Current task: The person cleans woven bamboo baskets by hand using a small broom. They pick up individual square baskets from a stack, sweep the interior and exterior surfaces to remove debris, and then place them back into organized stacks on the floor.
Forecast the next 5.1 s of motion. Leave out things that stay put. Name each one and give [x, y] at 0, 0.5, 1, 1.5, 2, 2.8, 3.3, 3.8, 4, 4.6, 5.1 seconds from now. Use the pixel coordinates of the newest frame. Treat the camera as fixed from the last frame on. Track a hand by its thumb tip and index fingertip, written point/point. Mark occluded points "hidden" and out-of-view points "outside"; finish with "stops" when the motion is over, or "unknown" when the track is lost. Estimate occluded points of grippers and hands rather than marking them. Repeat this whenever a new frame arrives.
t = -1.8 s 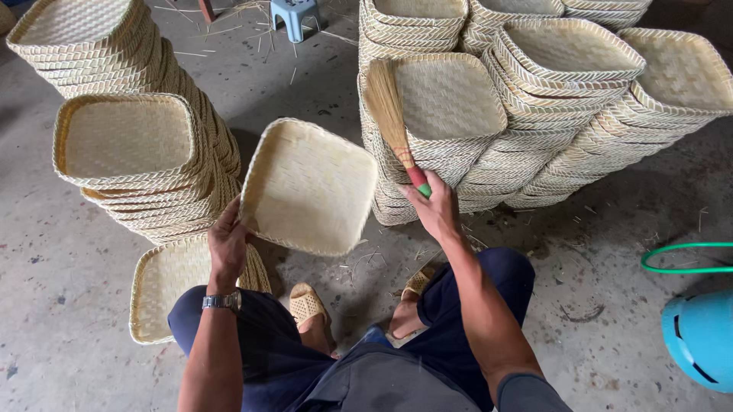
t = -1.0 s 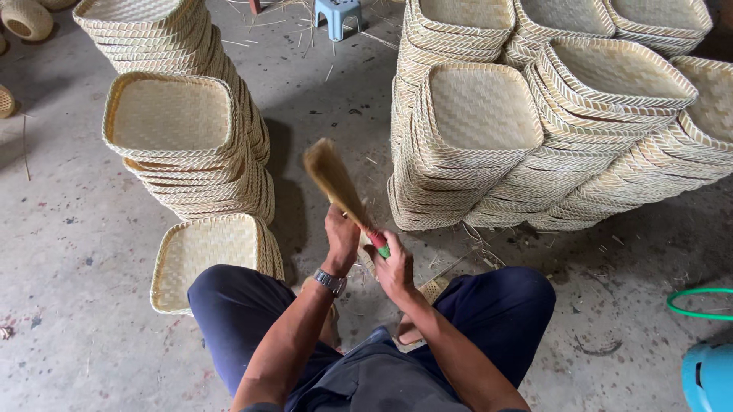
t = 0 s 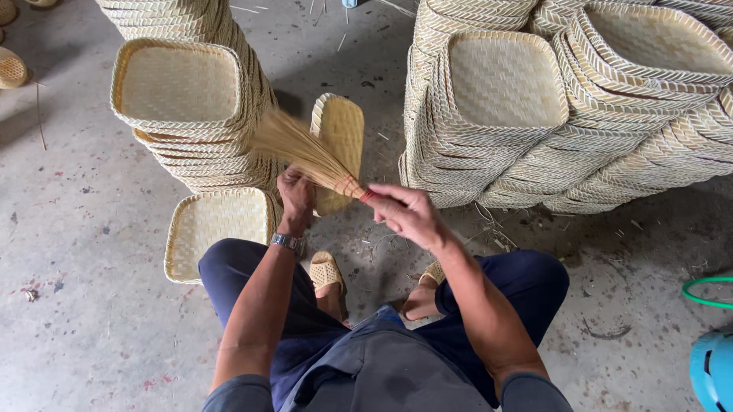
small straw hand broom with red and green handle: [317, 162] [406, 165] [371, 173] [322, 145] [393, 195] [401, 233] [405, 233] [394, 240] [391, 245] [392, 257] [386, 256]
square woven bamboo basket: [337, 151] [328, 152] [317, 131] [282, 119] [318, 121] [518, 66] [516, 74] stops
square woven bamboo basket: [179, 84] [179, 84] [179, 84] [179, 84] [179, 84] [179, 84] [179, 84] [179, 84] [179, 84] [188, 88] [187, 102]
left hand: [314, 163]/[317, 158] [281, 165]/[282, 152] [277, 151]/[275, 139] [285, 151]/[283, 146] [309, 138]/[310, 133] [506, 118]/[514, 115] [509, 126]/[515, 122] [375, 133]/[375, 111] [263, 127]/[251, 119] [177, 113]/[150, 131] [164, 121]/[168, 136]
right hand: [380, 204]/[368, 191] [424, 180]/[424, 175] [407, 199]/[405, 190] [385, 203]/[375, 186] [409, 230]/[410, 208] [421, 253]/[423, 248] [420, 253]/[422, 247] [416, 260]/[414, 249] [415, 266]/[413, 256] [419, 270]/[417, 260] [415, 269]/[411, 257]

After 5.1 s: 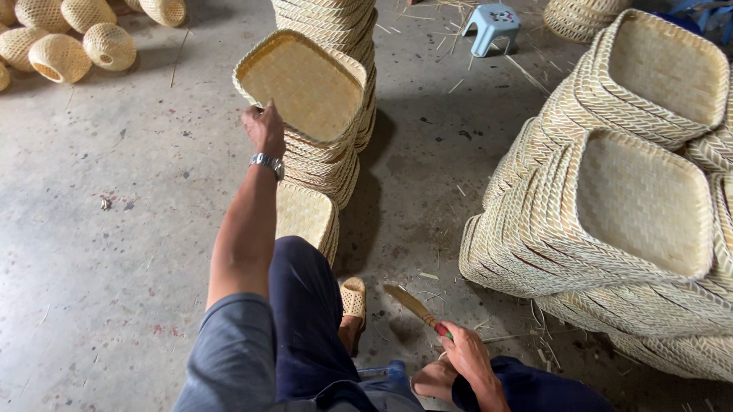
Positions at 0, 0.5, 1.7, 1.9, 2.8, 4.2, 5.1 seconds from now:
small straw hand broom with red and green handle: [417, 309] [395, 213] [401, 225] [511, 226] [530, 199] [475, 175] [416, 250]
square woven bamboo basket: [300, 86] [402, 143] [446, 188] [433, 204] [430, 243] [429, 211] [414, 172]
left hand: [275, 97]/[271, 110] [351, 148]/[356, 137] [389, 188]/[393, 189] [391, 190]/[397, 177] [406, 207]/[404, 200] [395, 210]/[403, 189] [372, 185]/[368, 161]
right hand: [441, 337]/[442, 323] [445, 270]/[447, 248] [436, 279]/[429, 265] [504, 263]/[501, 260] [482, 258]/[494, 263] [497, 250]/[502, 226] [451, 301]/[451, 279]

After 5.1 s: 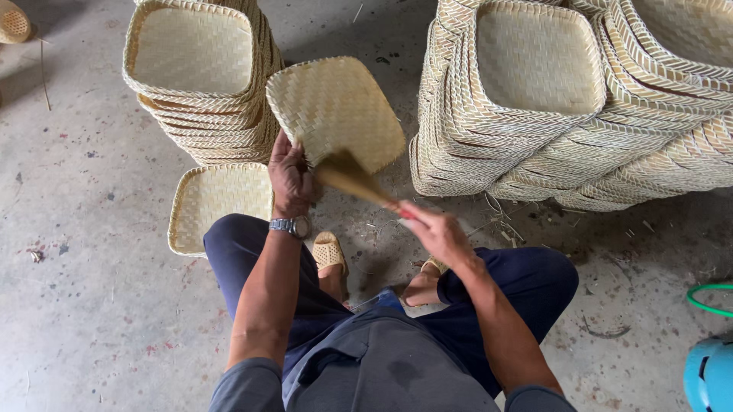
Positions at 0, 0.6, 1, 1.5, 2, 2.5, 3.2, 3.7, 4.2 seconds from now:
small straw hand broom with red and green handle: [362, 185] [375, 85] [354, 79] [418, 67] [365, 74] [450, 105] [373, 75] [430, 195] [417, 220]
square woven bamboo basket: [337, 117] [346, 129] [354, 134] [342, 130] [358, 136] [342, 130] [350, 131] [500, 14] [547, 48]
left hand: [301, 143]/[288, 122] [315, 150]/[303, 125] [322, 159]/[311, 131] [308, 161]/[295, 139] [322, 166]/[311, 138] [287, 169]/[282, 148] [311, 166]/[301, 133] [467, 72]/[483, 41] [553, 96]/[576, 88]
right hand: [408, 218]/[402, 200] [372, 163]/[378, 149] [359, 147]/[371, 152] [388, 139]/[394, 145] [364, 141]/[374, 143] [418, 184]/[421, 175] [371, 149]/[382, 150] [448, 243]/[458, 233] [448, 245]/[451, 241]

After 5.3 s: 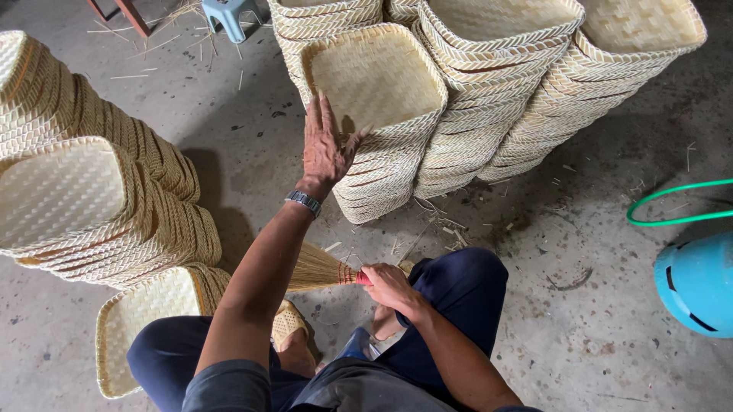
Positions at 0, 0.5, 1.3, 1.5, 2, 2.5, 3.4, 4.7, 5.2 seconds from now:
small straw hand broom with red and green handle: [325, 271] [326, 273] [327, 286] [323, 288] [321, 292] [213, 251] [182, 259] [253, 205] [322, 223]
square woven bamboo basket: [57, 195] [57, 195] [56, 205] [62, 208] [62, 217] [153, 204] [259, 213] [255, 260] [225, 223]
left hand: [366, 130]/[319, 93] [179, 220]/[160, 207] [53, 246]/[30, 268] [51, 250]/[26, 266] [18, 257]/[3, 277] [92, 237]/[95, 228] [202, 239]/[201, 229] [247, 232]/[248, 224] [214, 255]/[207, 230]
right hand: [367, 284]/[366, 272] [368, 289]/[368, 279] [367, 296]/[368, 286] [365, 301]/[366, 290] [363, 307]/[365, 295] [268, 285]/[263, 262] [254, 262]/[250, 258] [284, 259]/[295, 254] [335, 233]/[334, 231]

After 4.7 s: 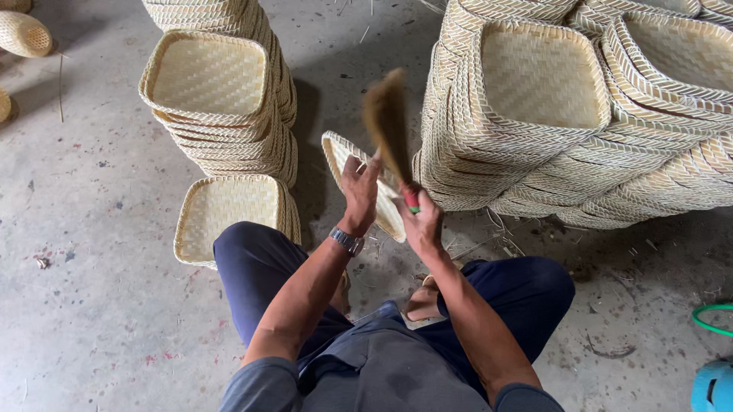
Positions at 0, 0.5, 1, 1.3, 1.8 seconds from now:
small straw hand broom with red and green handle: [393, 137] [429, 181] [397, 156] [349, 177] [341, 139]
square woven bamboo basket: [364, 187] [357, 143] [333, 134] [337, 127] [315, 125]
left hand: [376, 158]/[371, 153] [342, 166]/[343, 142] [300, 160]/[301, 137] [303, 154]/[292, 126] [313, 153]/[303, 132]
right hand: [397, 195]/[407, 195] [438, 194]/[436, 192] [422, 183]/[420, 180] [396, 211]/[389, 204] [383, 203]/[368, 193]

